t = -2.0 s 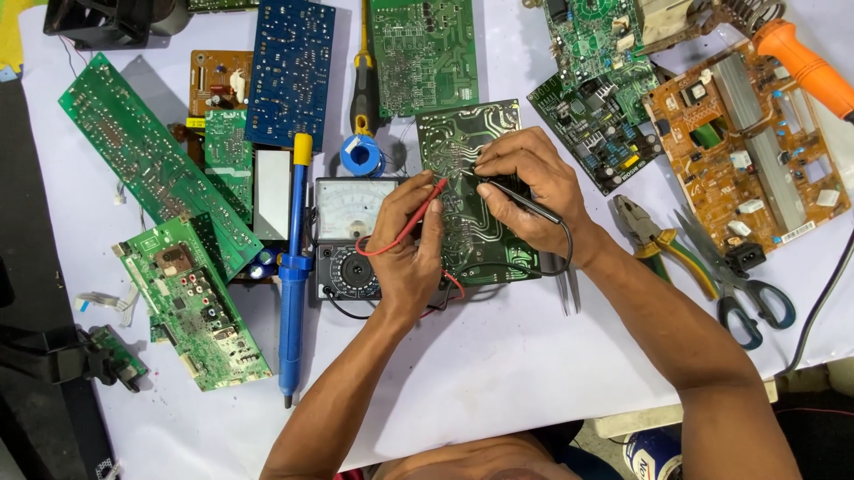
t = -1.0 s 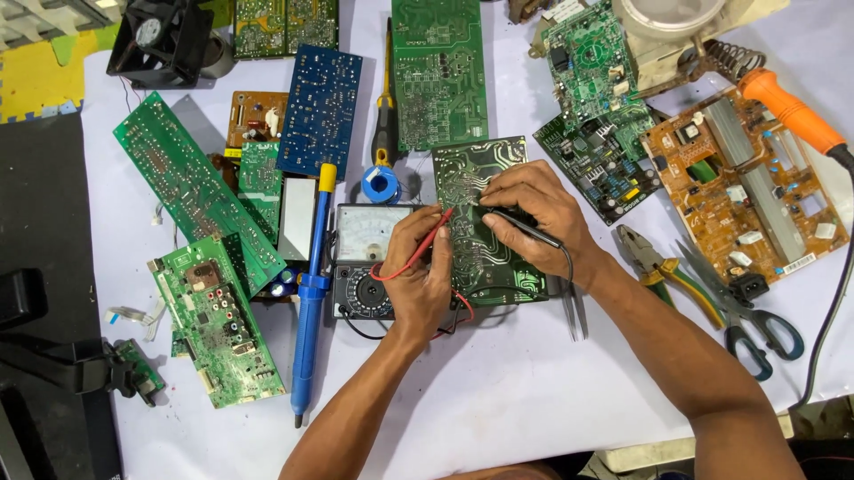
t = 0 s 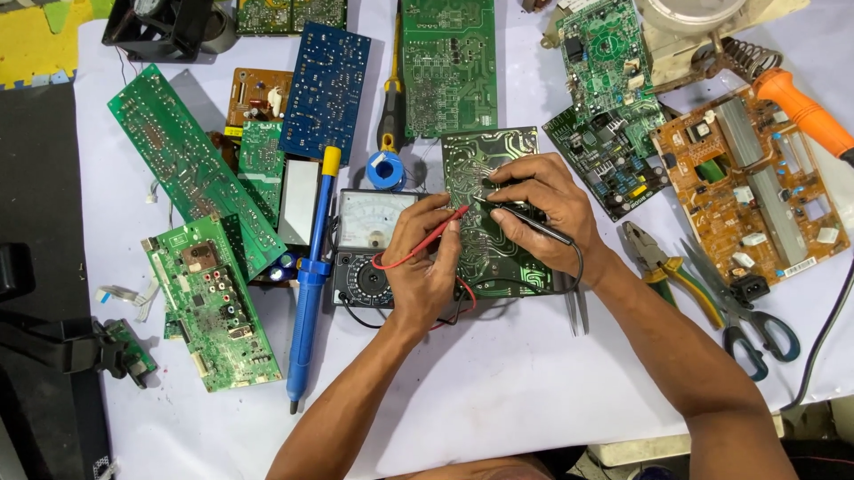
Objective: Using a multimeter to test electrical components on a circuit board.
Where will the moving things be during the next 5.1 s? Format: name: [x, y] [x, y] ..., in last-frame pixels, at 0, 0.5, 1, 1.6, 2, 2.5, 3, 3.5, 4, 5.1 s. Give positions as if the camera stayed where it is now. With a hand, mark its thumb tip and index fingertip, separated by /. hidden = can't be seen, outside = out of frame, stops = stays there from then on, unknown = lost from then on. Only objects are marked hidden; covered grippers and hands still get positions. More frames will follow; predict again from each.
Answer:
red multimeter probe: [439, 232] [438, 229] [435, 244] [431, 240] [433, 242] [433, 244] [431, 245] [430, 246] [424, 252] [427, 242]
black multimeter probe: [534, 223] [537, 226] [546, 236] [539, 235] [541, 238] [543, 236] [544, 234] [544, 235] [551, 237] [536, 232]
left hand: [452, 219]/[451, 211] [450, 221]/[448, 215] [449, 234]/[449, 230] [444, 235]/[445, 230] [445, 235]/[445, 230] [445, 236]/[445, 230] [444, 236]/[445, 231] [444, 240]/[444, 236] [442, 251]/[444, 248] [440, 238]/[440, 230]
right hand: [495, 207]/[490, 194] [497, 209]/[495, 198] [498, 229]/[495, 221] [492, 228]/[488, 221] [493, 227]/[490, 220] [496, 226]/[493, 220] [496, 223]/[494, 217] [498, 227]/[494, 221] [501, 241]/[497, 234] [489, 225]/[486, 210]

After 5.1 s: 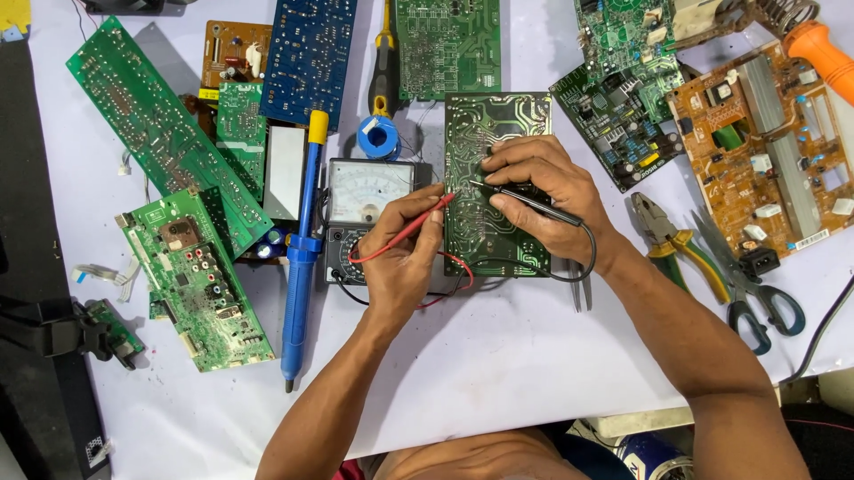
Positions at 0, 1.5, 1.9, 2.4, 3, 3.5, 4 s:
red multimeter probe: [423, 219] [428, 216] [426, 220] [424, 216] [448, 248] [411, 229] [385, 228]
black multimeter probe: [542, 208] [542, 215] [543, 211] [541, 214] [526, 236] [621, 144] [595, 120]
dark green circuit board with silver traces: [498, 185] [498, 185] [498, 185] [498, 185] [506, 188] [506, 190] [509, 201]
left hand: [438, 214]/[437, 205] [442, 211]/[439, 202] [441, 211]/[439, 203] [437, 210]/[435, 202] [470, 240]/[468, 226] [429, 223]/[422, 210] [421, 220]/[426, 220]
right hand: [491, 201]/[487, 184] [493, 201]/[489, 190] [494, 199]/[489, 187] [490, 208]/[485, 195] [481, 215]/[473, 194] [585, 139]/[584, 123] [567, 136]/[571, 141]

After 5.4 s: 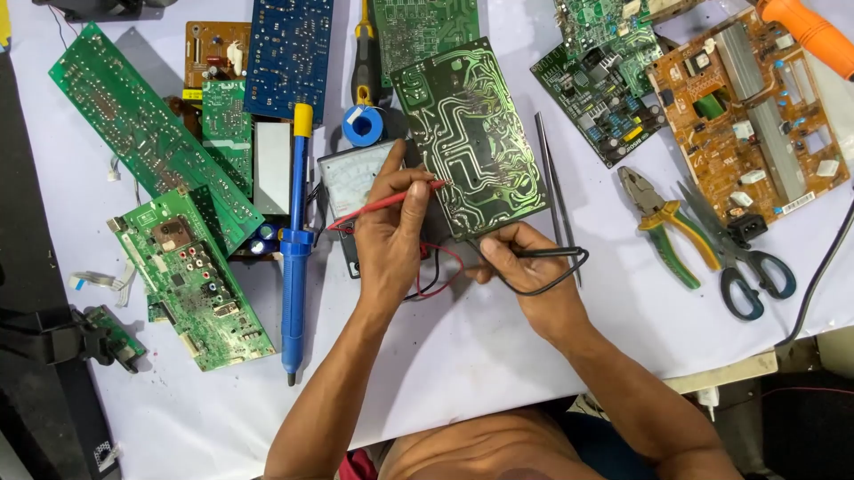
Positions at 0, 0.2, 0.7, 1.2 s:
black multimeter probe: [536, 253] [540, 295] [523, 238] [514, 248]
left hand: [421, 185]/[431, 180] [425, 198]/[428, 192] [423, 200]/[431, 203] [425, 208]/[439, 218]
right hand: [485, 240]/[479, 243] [506, 272]/[497, 250] [480, 224]/[475, 207] [466, 233]/[468, 221]

